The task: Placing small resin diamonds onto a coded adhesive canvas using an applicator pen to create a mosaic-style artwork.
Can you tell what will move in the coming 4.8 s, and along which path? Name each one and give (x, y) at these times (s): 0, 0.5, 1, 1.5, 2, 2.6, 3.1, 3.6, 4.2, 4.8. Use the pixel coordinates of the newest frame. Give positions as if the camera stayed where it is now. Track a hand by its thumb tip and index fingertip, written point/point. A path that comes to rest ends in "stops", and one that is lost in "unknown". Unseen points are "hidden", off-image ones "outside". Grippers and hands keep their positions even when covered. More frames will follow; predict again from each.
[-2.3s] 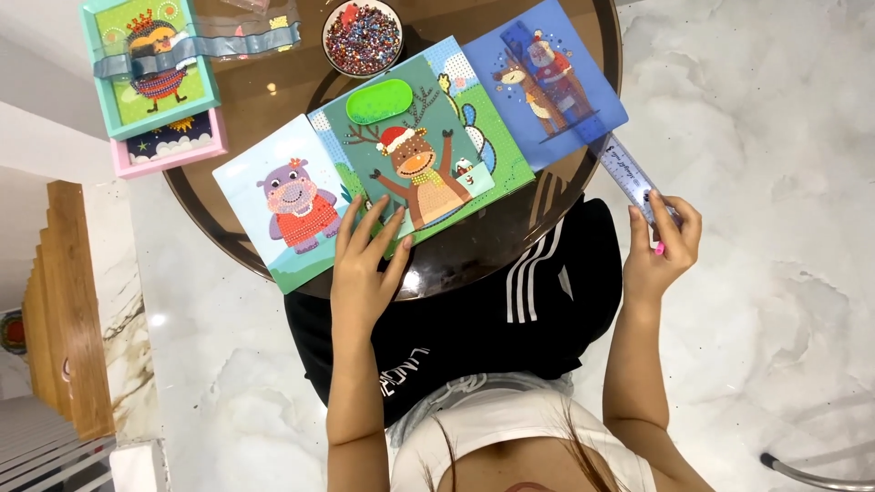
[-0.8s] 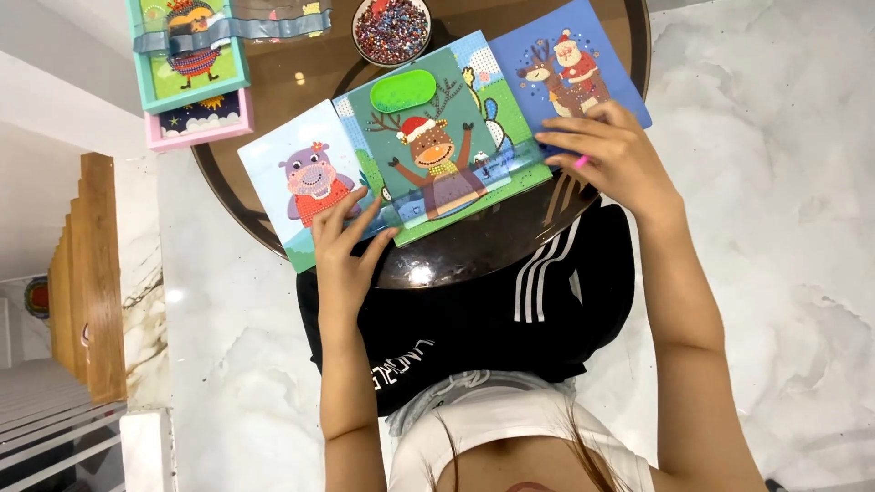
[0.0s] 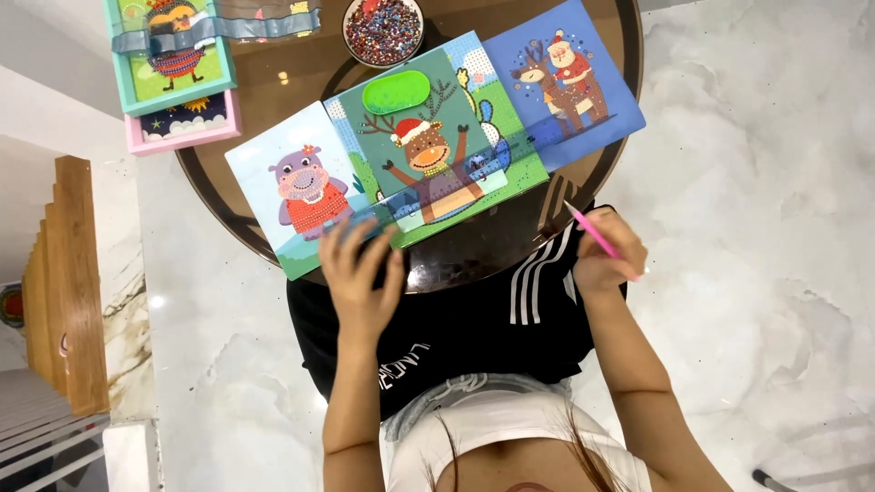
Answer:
pink applicator pen: (599, 238) (558, 211) (556, 213) (555, 209) (558, 208) (560, 209) (558, 212) (558, 209) stops
left hand: (401, 247)/(397, 227) (416, 272)/(410, 244) (412, 273)/(408, 240) (419, 272)/(408, 234) (432, 279)/(407, 236) (440, 285)/(408, 237) (447, 288)/(409, 239) (448, 288)/(409, 238) (338, 190)/(342, 168) (333, 183)/(347, 160)
right hand: (623, 273)/(585, 221) (529, 236)/(546, 215) (517, 240)/(541, 216) (515, 233)/(540, 213) (516, 230)/(541, 212) (519, 231)/(542, 212) (520, 233)/(541, 214) (519, 231)/(542, 213) stops

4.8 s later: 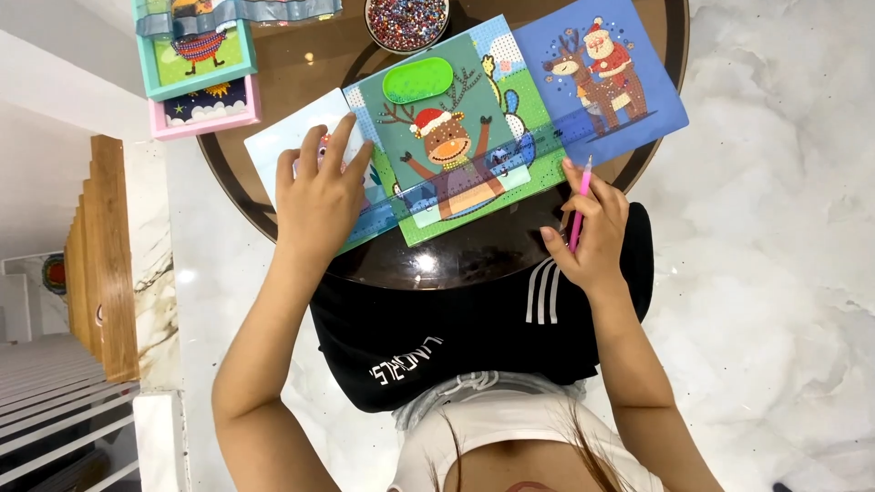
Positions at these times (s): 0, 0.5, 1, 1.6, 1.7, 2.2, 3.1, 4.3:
left hand: (352, 173)/(366, 150) (355, 170)/(371, 148) (358, 172)/(372, 148) (357, 175)/(369, 147) (359, 175)/(371, 147) (362, 177)/(381, 141) (366, 170)/(384, 139) (423, 267)/(427, 236)

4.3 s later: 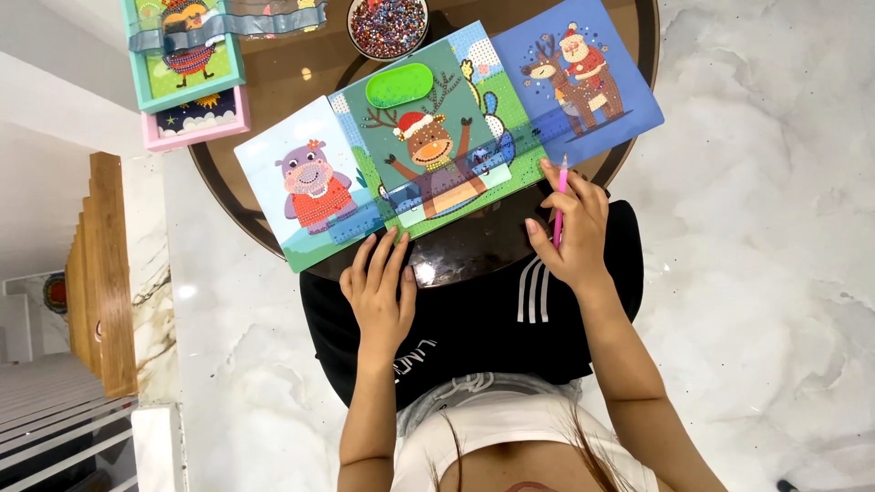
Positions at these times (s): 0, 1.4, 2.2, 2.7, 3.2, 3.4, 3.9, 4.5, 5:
left hand: (408, 264)/(410, 233) (405, 263)/(409, 229) (408, 264)/(401, 230) (406, 264)/(389, 231) (406, 265)/(389, 232) (405, 267)/(388, 234) (407, 264)/(394, 234) (408, 265)/(396, 241) (409, 270)/(400, 247)

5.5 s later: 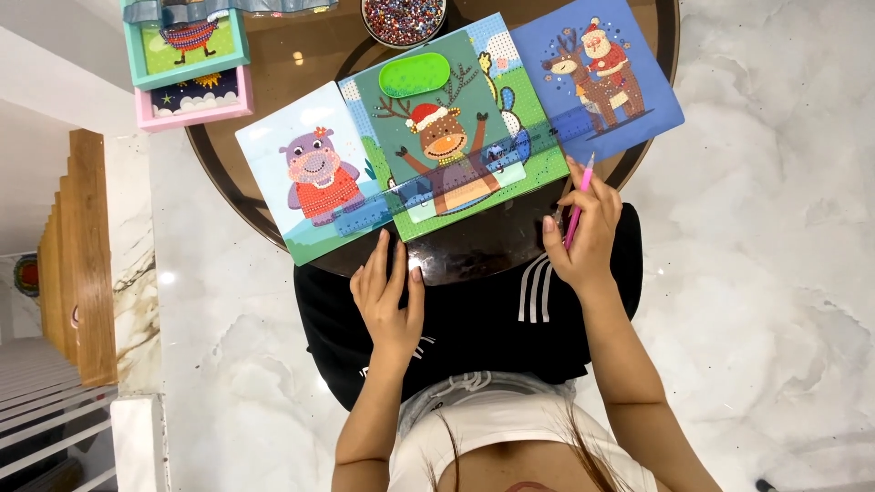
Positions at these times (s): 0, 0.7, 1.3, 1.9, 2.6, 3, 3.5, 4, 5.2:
left hand: (414, 265)/(402, 241) (398, 246)/(399, 242) (392, 248)/(394, 246) (403, 258)/(395, 243) (416, 267)/(405, 250) (416, 268)/(406, 253) (417, 266)/(408, 252) (418, 266)/(408, 251) (396, 253)/(395, 245)

